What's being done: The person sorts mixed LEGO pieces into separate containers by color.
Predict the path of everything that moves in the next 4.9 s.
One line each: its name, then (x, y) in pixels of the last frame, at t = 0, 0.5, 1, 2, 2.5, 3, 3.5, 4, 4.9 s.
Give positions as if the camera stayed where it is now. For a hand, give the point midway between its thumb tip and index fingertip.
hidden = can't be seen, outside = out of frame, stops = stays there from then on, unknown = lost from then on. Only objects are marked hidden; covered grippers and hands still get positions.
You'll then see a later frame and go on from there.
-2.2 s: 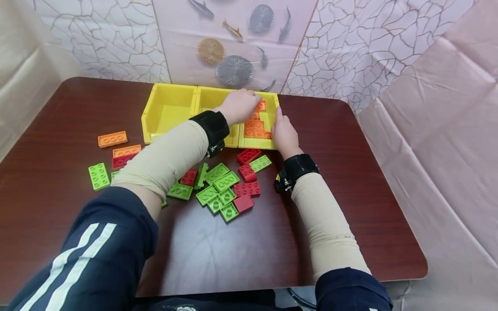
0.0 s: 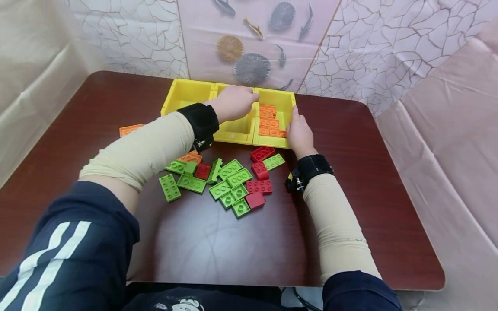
flat orange rectangular brick: (131, 130) (131, 130) (131, 130) (135, 129) (148, 92) (237, 96) (273, 100) (277, 105) (273, 109)
left hand: (257, 104) (201, 109) (151, 122) (143, 131) (156, 95) (240, 98) (276, 103) (279, 106) (273, 105)

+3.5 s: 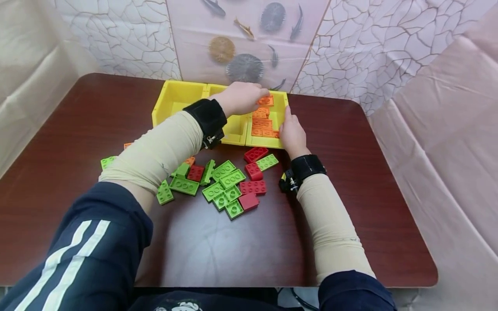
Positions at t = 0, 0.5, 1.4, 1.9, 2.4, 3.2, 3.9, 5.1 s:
flat orange rectangular brick: (265, 100) (270, 105) (265, 108) (265, 109) (256, 109) stops
flat orange rectangular brick: (191, 161) (191, 161) (191, 161) (191, 161) (191, 161) (191, 161) (183, 158) (190, 148)
left hand: (268, 103) (272, 106) (266, 105) (266, 105) (260, 121) (180, 138) (185, 160) (191, 153)

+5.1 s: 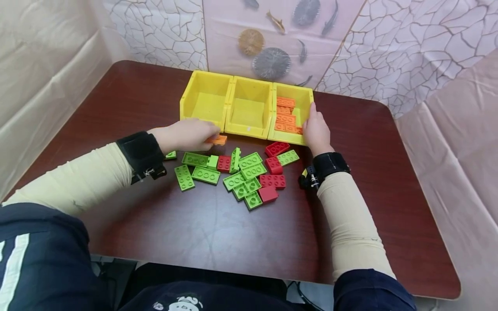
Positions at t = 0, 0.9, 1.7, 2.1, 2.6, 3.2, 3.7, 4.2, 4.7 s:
flat orange rectangular brick: (216, 139) (294, 103) (290, 112) (290, 114) (287, 109) stops
small orange square brick: (211, 137) (211, 137) (211, 137) (211, 137) (211, 137) (211, 137) (211, 137) (213, 137) (212, 147)
left hand: (217, 144) (296, 118) (295, 105) (294, 106) (292, 109) (263, 127) (213, 130) (213, 142) (212, 151)

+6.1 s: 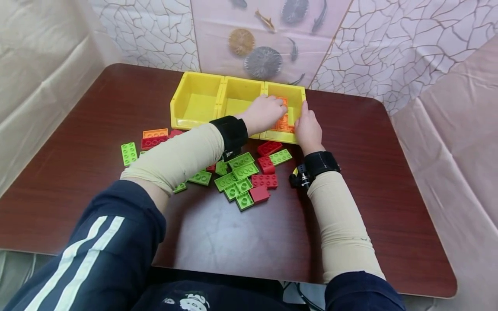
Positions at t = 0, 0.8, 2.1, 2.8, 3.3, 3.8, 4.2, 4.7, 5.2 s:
small orange square brick: hidden hidden (192, 144) (231, 134) (273, 126) (275, 125) (271, 123) stops
left hand: (285, 114) (279, 113) (196, 144) (238, 140) (277, 129) (279, 123) (275, 125) (238, 143) (240, 165)

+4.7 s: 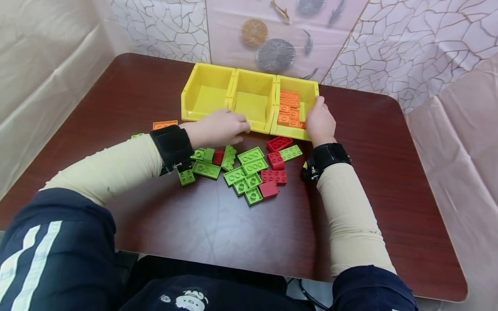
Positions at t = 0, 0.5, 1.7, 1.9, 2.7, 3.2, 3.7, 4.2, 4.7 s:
red rounded brick: (275, 161) (275, 161) (273, 153) (260, 123) (259, 113) (260, 117) stops
left hand: (250, 138) (252, 160) (274, 151) (263, 125) (260, 114) (265, 116) (267, 115) (282, 145) (275, 148)

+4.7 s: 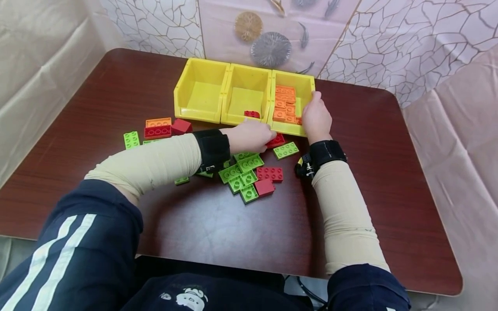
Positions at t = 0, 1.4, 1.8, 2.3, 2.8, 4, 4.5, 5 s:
red rectangular brick: (275, 141) (251, 103) (253, 107) (254, 107) (254, 107) (254, 107) (254, 107) hidden
red rectangular brick: (270, 174) (270, 174) (270, 174) (270, 174) (270, 174) (281, 168) (258, 120) (255, 104)
left hand: (270, 145) (250, 105) (250, 107) (260, 113) (271, 163) (282, 168) (259, 122) (256, 100)

